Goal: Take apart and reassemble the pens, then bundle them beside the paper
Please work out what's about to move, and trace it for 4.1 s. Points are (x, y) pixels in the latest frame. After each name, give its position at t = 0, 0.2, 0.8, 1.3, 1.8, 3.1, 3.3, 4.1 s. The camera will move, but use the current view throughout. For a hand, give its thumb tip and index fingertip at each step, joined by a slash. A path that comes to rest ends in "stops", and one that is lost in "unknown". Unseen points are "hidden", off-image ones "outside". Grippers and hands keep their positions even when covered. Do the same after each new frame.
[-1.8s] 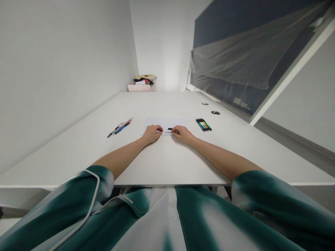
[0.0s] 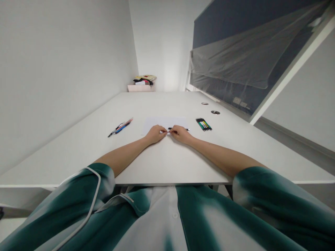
thin pen refill: (169, 132) (168, 131) (167, 130) (165, 128) (159, 128) (161, 128) (161, 128) (164, 130)
left hand: (166, 134)/(168, 134) (165, 132)/(167, 132) (163, 131)/(164, 132) (160, 129)/(161, 129) (156, 128)/(157, 129) (158, 129)/(159, 129) (158, 129)/(160, 130) (162, 131)/(163, 131)
right hand: (172, 133)/(168, 134) (171, 133)/(168, 133) (177, 129)/(174, 128) (178, 128)/(175, 128) (179, 129)/(176, 128) (179, 129)/(177, 129) (179, 129)/(177, 128) (175, 131)/(173, 130)

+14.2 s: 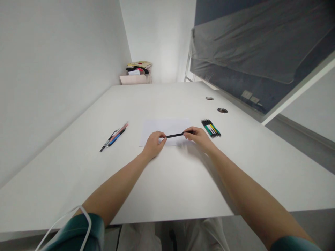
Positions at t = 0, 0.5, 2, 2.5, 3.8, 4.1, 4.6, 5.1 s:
black pen: (179, 135) (184, 134) (193, 134) (196, 133) (185, 137) (182, 133) (181, 135) (174, 140)
left hand: (165, 139)/(166, 138) (173, 146)/(171, 143) (168, 145)/(166, 139) (168, 145)/(167, 139) (170, 142)/(172, 142) (170, 141)/(170, 141) (169, 141)/(170, 141) (161, 136)/(162, 134)
right hand: (183, 134)/(183, 134) (201, 118)/(191, 131) (184, 131)/(183, 132) (185, 135)/(188, 138) (176, 134)/(173, 140) (199, 121)/(176, 134) (192, 122)/(178, 133) (180, 141)/(177, 142)

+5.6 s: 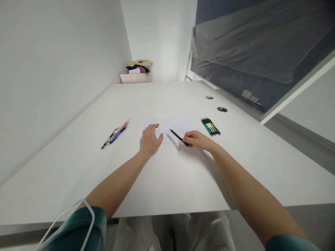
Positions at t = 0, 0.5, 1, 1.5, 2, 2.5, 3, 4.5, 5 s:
black pen: (179, 138) (205, 128) (205, 128) (205, 127) (204, 126) (206, 128) (206, 128) (206, 128) hidden
blue pen with black grip: (118, 135) (118, 135) (118, 135) (118, 135) (118, 135) (118, 135) (118, 135) (138, 134) (159, 139)
left hand: (161, 134)/(159, 126) (160, 134)/(160, 129) (160, 135)/(161, 131) (160, 135)/(161, 131) (160, 134)/(160, 132) (153, 136)/(152, 134) (145, 139)/(145, 135) (139, 134)/(137, 126) (155, 136)/(150, 133)
right hand: (182, 140)/(187, 145) (207, 131)/(208, 133) (208, 131)/(209, 132) (208, 131)/(209, 131) (209, 130)/(210, 130) (191, 130)/(191, 132) (191, 134)/(190, 137) (188, 134)/(188, 137) (171, 145)/(167, 143)

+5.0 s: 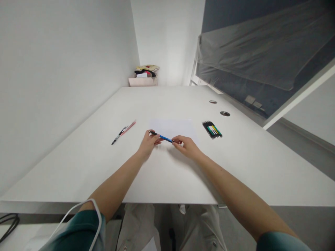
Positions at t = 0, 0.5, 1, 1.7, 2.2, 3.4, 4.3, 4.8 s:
blue pen with black grip: (163, 137) (169, 136) stops
right hand: (173, 144)/(170, 142) (181, 137)/(179, 136) (180, 136)/(182, 135) (181, 137)/(182, 136) stops

